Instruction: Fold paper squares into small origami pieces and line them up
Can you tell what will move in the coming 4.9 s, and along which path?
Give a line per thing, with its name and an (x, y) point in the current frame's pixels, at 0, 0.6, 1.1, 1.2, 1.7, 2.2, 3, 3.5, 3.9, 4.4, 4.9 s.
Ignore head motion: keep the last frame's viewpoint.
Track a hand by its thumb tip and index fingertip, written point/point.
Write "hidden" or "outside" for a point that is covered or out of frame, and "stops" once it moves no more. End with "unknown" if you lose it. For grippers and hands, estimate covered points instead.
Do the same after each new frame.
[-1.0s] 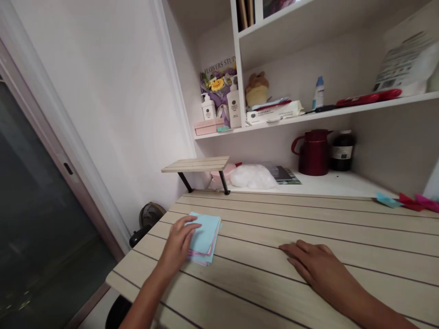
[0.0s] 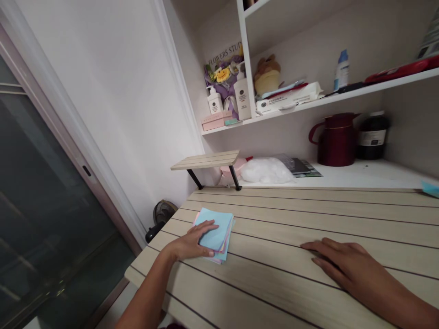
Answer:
light blue paper square: (215, 228) (215, 228) (215, 228) (215, 228) (215, 228) (217, 228) (216, 231) (207, 223) (211, 204) (351, 272) (312, 240)
left hand: (215, 260)/(218, 228) (216, 257)/(217, 227) (217, 206)/(218, 211) (225, 206)/(221, 210) (234, 228)/(217, 209) (228, 225)/(218, 210) (233, 222)/(222, 207) (222, 215)/(219, 211) (218, 198)/(214, 201) (360, 262)/(351, 251) (301, 253)/(290, 224)
right hand: (313, 262)/(302, 249) (313, 260)/(301, 249) (312, 258)/(300, 249) (313, 257)/(300, 249) (315, 257)/(301, 249) (316, 258)/(302, 250) (318, 259)/(302, 251) (316, 258)/(301, 250) (322, 254)/(305, 237) (392, 213)/(373, 214) (382, 227)/(364, 229)

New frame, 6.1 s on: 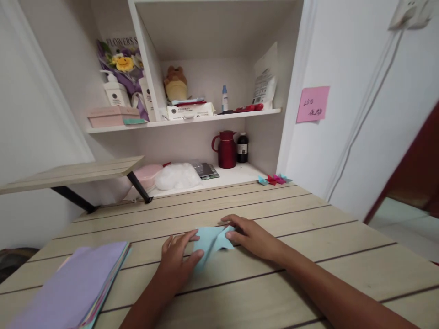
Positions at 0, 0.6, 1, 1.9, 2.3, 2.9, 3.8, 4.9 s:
light blue paper square: (213, 242) (218, 241) (213, 234) (213, 219) (214, 218) (224, 233) (221, 240) (216, 243)
left hand: (198, 248)/(200, 233) (206, 266)/(213, 258) (199, 247)/(196, 223) (218, 269)/(220, 250) (220, 272)/(228, 269) (216, 263)/(230, 257) (219, 270)/(219, 254) (223, 275)/(222, 255)
right hand: (231, 237)/(223, 225) (235, 248)/(219, 227) (228, 232)/(237, 243) (234, 231)/(231, 207) (231, 226)/(227, 226) (234, 227)/(236, 228) (240, 254)/(226, 239) (228, 239)/(234, 240)

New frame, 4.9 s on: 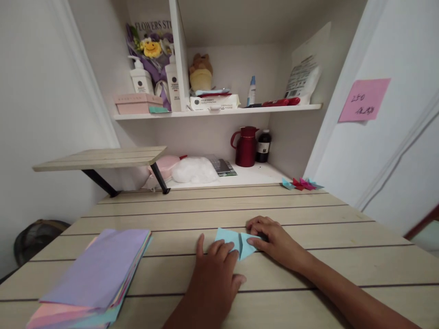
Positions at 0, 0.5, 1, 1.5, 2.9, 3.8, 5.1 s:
light blue paper square: (237, 243) (236, 240) (238, 242) (238, 243) (235, 242) (245, 252) (241, 244)
left hand: (247, 278)/(244, 257) (251, 288)/(252, 258) (246, 274)/(254, 259) (243, 268)/(252, 268) (230, 257)/(240, 255) (240, 247)/(240, 270) (248, 293)/(240, 253)
right hand: (250, 240)/(256, 243) (254, 238)/(250, 231) (252, 237)/(253, 235) (250, 245)/(251, 241) (262, 269)/(240, 258) (244, 241)/(245, 243) (253, 247)/(247, 248)

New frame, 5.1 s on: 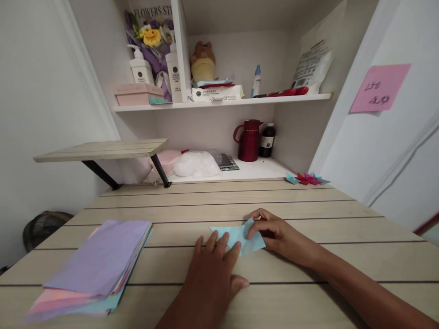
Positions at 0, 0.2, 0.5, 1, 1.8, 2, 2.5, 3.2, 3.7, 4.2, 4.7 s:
light blue paper square: (242, 238) (236, 239) (235, 238) (233, 238) (231, 250) (233, 252) (240, 235) (243, 238) (244, 245) (244, 246) (254, 255)
left hand: (249, 285)/(241, 246) (247, 286)/(240, 248) (244, 283)/(238, 242) (244, 283)/(244, 251) (236, 266)/(245, 265) (236, 268)/(243, 273) (224, 245)/(215, 225) (227, 237)/(224, 250) (227, 236)/(225, 251) (229, 235)/(225, 251) (237, 240)/(230, 258)
right hand: (254, 240)/(248, 241) (251, 237)/(251, 239) (244, 233)/(250, 233) (262, 215)/(257, 209) (237, 253)/(233, 237) (238, 256)/(238, 246) (240, 233)/(253, 235) (263, 213)/(250, 207) (263, 233)/(247, 221) (259, 250)/(242, 220) (265, 225)/(253, 207)

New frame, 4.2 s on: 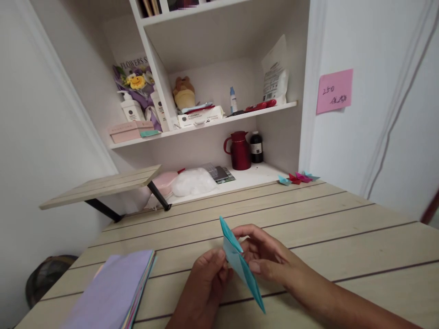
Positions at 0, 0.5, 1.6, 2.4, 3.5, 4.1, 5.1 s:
light blue paper square: (239, 260) (251, 268) (254, 267) (253, 267) (262, 281) (257, 262) (263, 273)
left hand: (226, 251)/(226, 268) (234, 255)/(232, 275) (234, 255)/(233, 277) (234, 264)/(236, 250) (236, 271)/(252, 266) (243, 269)/(234, 239) (252, 287)/(254, 263)
right hand: (249, 262)/(234, 235) (253, 237)/(244, 220) (251, 247)/(243, 219) (255, 262)/(253, 257) (268, 265)/(248, 254) (256, 250)/(257, 248) (265, 260)/(256, 264)

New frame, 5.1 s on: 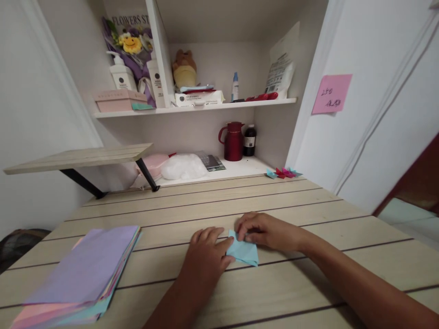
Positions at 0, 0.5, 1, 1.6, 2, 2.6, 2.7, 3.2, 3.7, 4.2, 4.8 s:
left hand: (231, 261)/(235, 242) (232, 253)/(234, 245) (233, 254)/(234, 244) (226, 255)/(232, 246) (229, 254)/(233, 247) (238, 257)/(234, 247) (237, 254)/(235, 246) (234, 254)/(235, 247) (227, 253)/(230, 250) (226, 259)/(234, 235) (231, 263)/(240, 247)
right hand: (247, 238)/(238, 241) (255, 262)/(236, 247) (242, 238)/(240, 242) (263, 270)/(234, 237) (249, 249)/(236, 239) (242, 239)/(237, 241) (243, 240)/(237, 242) (251, 253)/(243, 248) (242, 240)/(249, 246) (243, 236)/(244, 234) (241, 237)/(245, 235)

